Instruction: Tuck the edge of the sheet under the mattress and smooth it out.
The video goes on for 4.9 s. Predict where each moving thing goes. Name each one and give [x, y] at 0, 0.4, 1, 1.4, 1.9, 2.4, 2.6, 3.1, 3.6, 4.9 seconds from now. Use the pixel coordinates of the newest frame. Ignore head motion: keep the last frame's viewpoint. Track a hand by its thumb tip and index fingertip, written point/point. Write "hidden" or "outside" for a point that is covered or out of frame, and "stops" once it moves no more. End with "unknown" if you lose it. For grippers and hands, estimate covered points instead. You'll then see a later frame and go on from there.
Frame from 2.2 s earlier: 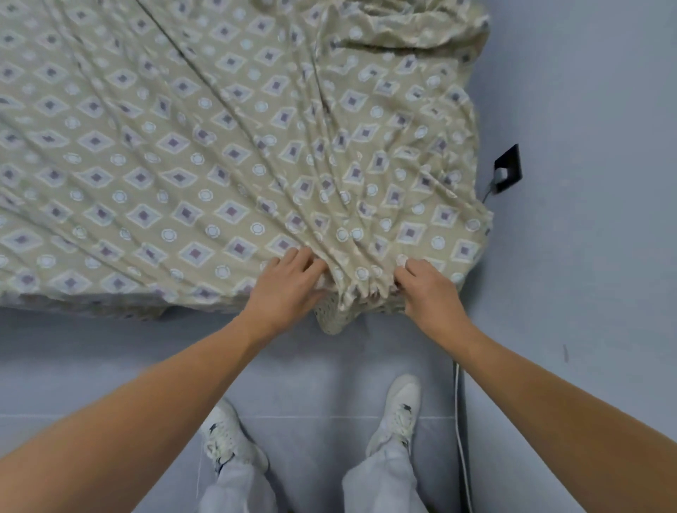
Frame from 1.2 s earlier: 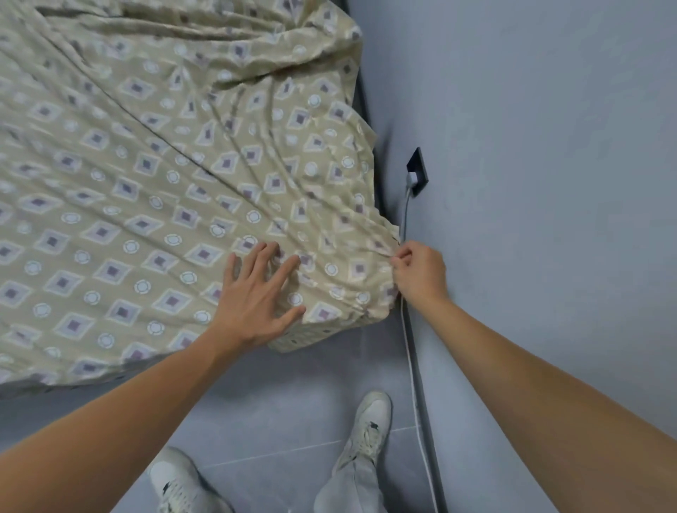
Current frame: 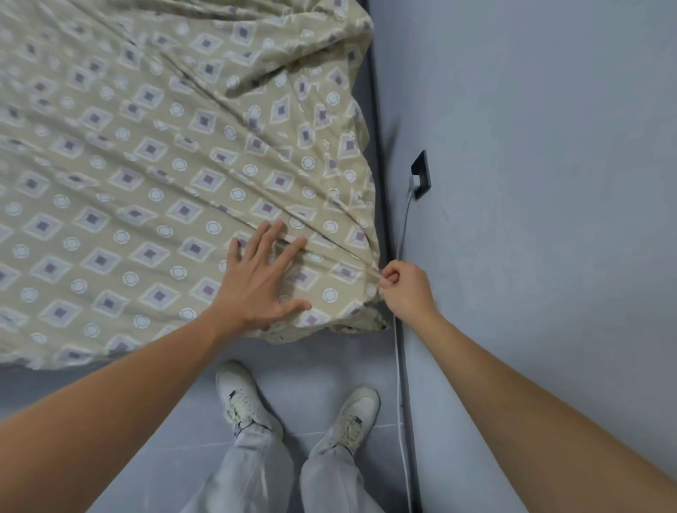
beige patterned bed sheet: [185, 175] [161, 140] [159, 96] [172, 64] [178, 33] [170, 11] outside outside outside outside
left hand: [312, 299]/[299, 234] [301, 266]/[284, 211] [264, 147]/[253, 111] [277, 105]/[265, 75] [289, 67]/[275, 39] [284, 54]/[269, 28] [284, 50]/[267, 28] [282, 5]/outside [279, 30]/outside outside
right hand: [382, 284]/[379, 285] [356, 226]/[369, 206] [339, 106]/[354, 113] [350, 86]/[359, 75] [372, 61]/[376, 55] [379, 33]/[382, 32] [327, 4]/outside outside outside outside

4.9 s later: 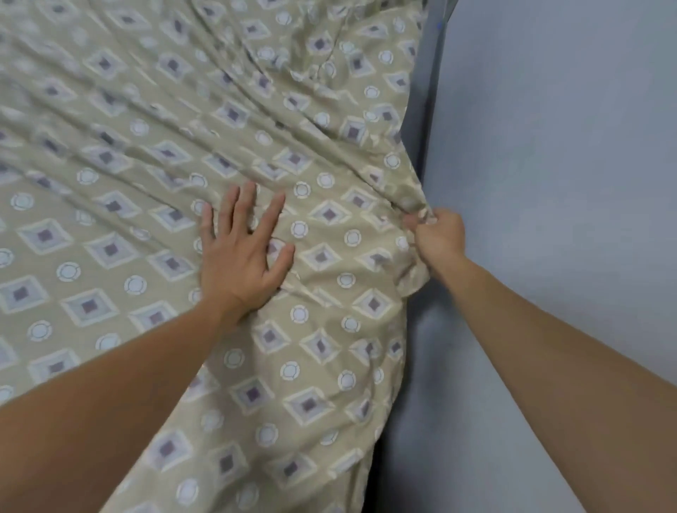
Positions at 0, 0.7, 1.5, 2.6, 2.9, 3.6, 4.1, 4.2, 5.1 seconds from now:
beige patterned bed sheet: [190, 212] [210, 170] [189, 127] [242, 42] [239, 36] outside outside outside outside
left hand: [289, 244]/[276, 196] [288, 246]/[274, 197] [295, 238]/[286, 189] [337, 83]/[321, 41] [344, 45]/[338, 6] outside [336, 2]/outside [334, 6]/outside [333, 9]/outside
right hand: [401, 219]/[409, 227] [366, 196]/[396, 176] [393, 205]/[393, 225] [402, 62]/[411, 85] [464, 90]/[466, 106] [429, 19]/[427, 26] outside outside outside

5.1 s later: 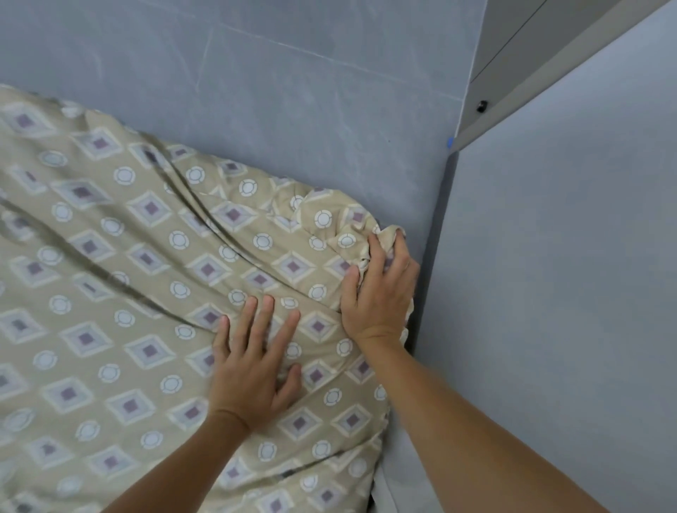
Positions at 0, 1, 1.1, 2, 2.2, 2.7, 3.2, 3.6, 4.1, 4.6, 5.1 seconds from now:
beige patterned bed sheet: [175, 307] [206, 277] [187, 269] outside outside outside outside outside outside outside outside
left hand: [294, 360]/[288, 310] [354, 219]/[345, 221] [340, 217]/[331, 215] outside outside outside outside outside outside outside outside
right hand: [356, 265]/[376, 237] [383, 235]/[389, 232] [387, 229]/[400, 235] [37, 191]/[24, 135] outside outside outside outside outside outside outside

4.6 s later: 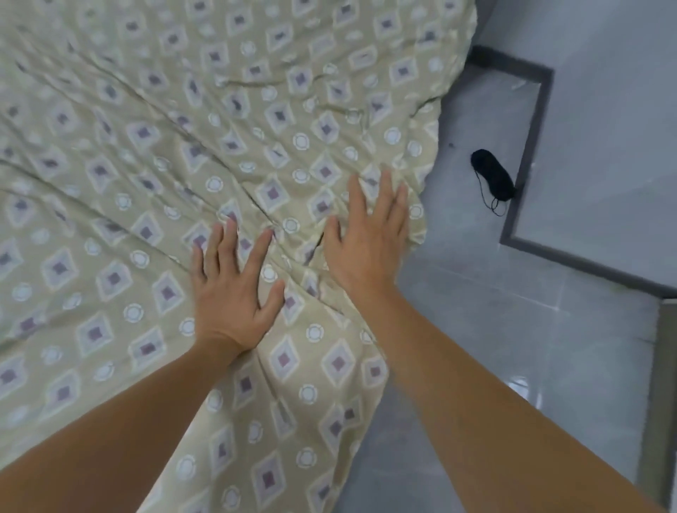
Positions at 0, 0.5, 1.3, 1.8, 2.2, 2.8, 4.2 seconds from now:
beige patterned bed sheet: [206, 201] [213, 180] [210, 78] [259, 10] outside outside outside
left hand: [276, 278]/[262, 230] [278, 277]/[262, 232] [358, 134]/[338, 114] [392, 52]/[359, 49] outside outside outside
right hand: [339, 220]/[359, 182] [338, 216]/[359, 180] [402, 110]/[389, 86] [421, 19]/outside outside outside outside

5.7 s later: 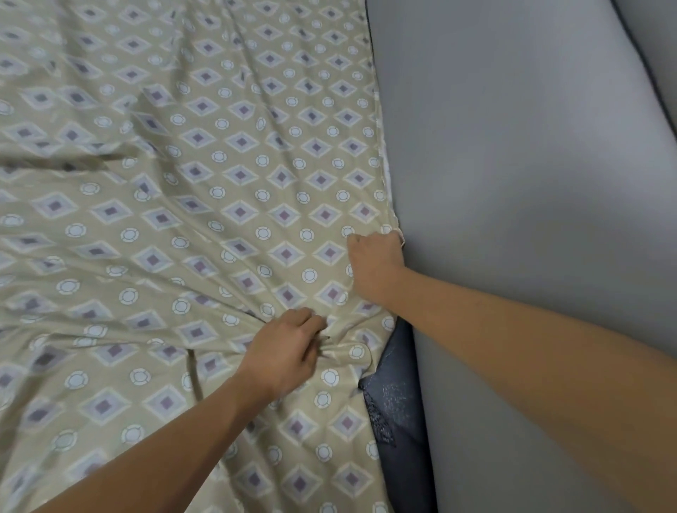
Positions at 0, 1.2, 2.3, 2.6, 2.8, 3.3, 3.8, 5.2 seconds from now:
beige patterned bed sheet: [190, 238] [217, 327] [224, 345] [229, 347] [230, 354] [203, 354] [186, 345] [251, 376]
left hand: [312, 343]/[321, 330] [333, 415]/[332, 383] [329, 418]/[346, 400] [340, 424]/[367, 386] [330, 423]/[367, 371] [290, 441]/[290, 412] [313, 402]/[322, 380] [391, 443]/[408, 379]
right hand: [364, 273]/[364, 249] [397, 454]/[397, 450] outside outside/[379, 506] outside/[358, 483] outside/[313, 484] [339, 462]/[342, 466] outside/[369, 494]

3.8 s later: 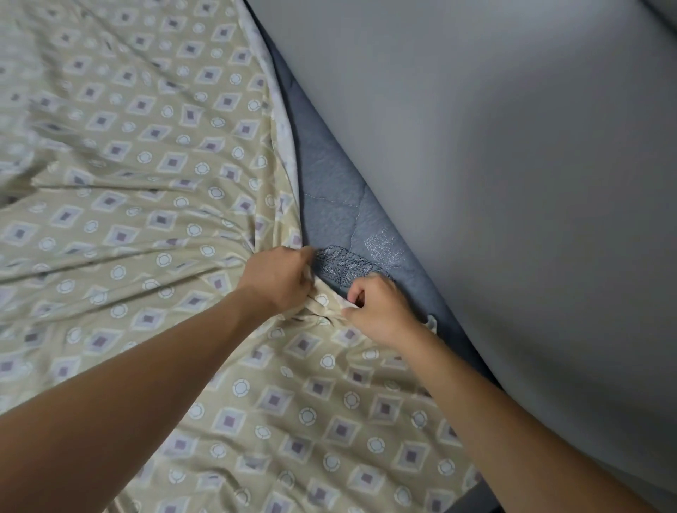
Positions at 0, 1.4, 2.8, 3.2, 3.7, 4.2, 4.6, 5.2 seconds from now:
beige patterned bed sheet: [169, 270] [237, 271] [265, 285] [299, 329] [311, 346] [317, 352] [328, 368] [339, 384]
left hand: [307, 277]/[308, 259] [388, 278]/[378, 222] [420, 292]/[419, 253] [437, 379]/[452, 344] [450, 421]/[469, 378] [438, 409]/[446, 382] [455, 432]/[466, 433] [456, 454]/[466, 406]
right hand: [349, 309]/[350, 308] [395, 360]/[385, 320] [433, 374]/[456, 334] [479, 466]/[477, 462] [493, 489]/[510, 471] [475, 473]/[501, 434] [473, 507]/[502, 489] [428, 448]/[426, 440]

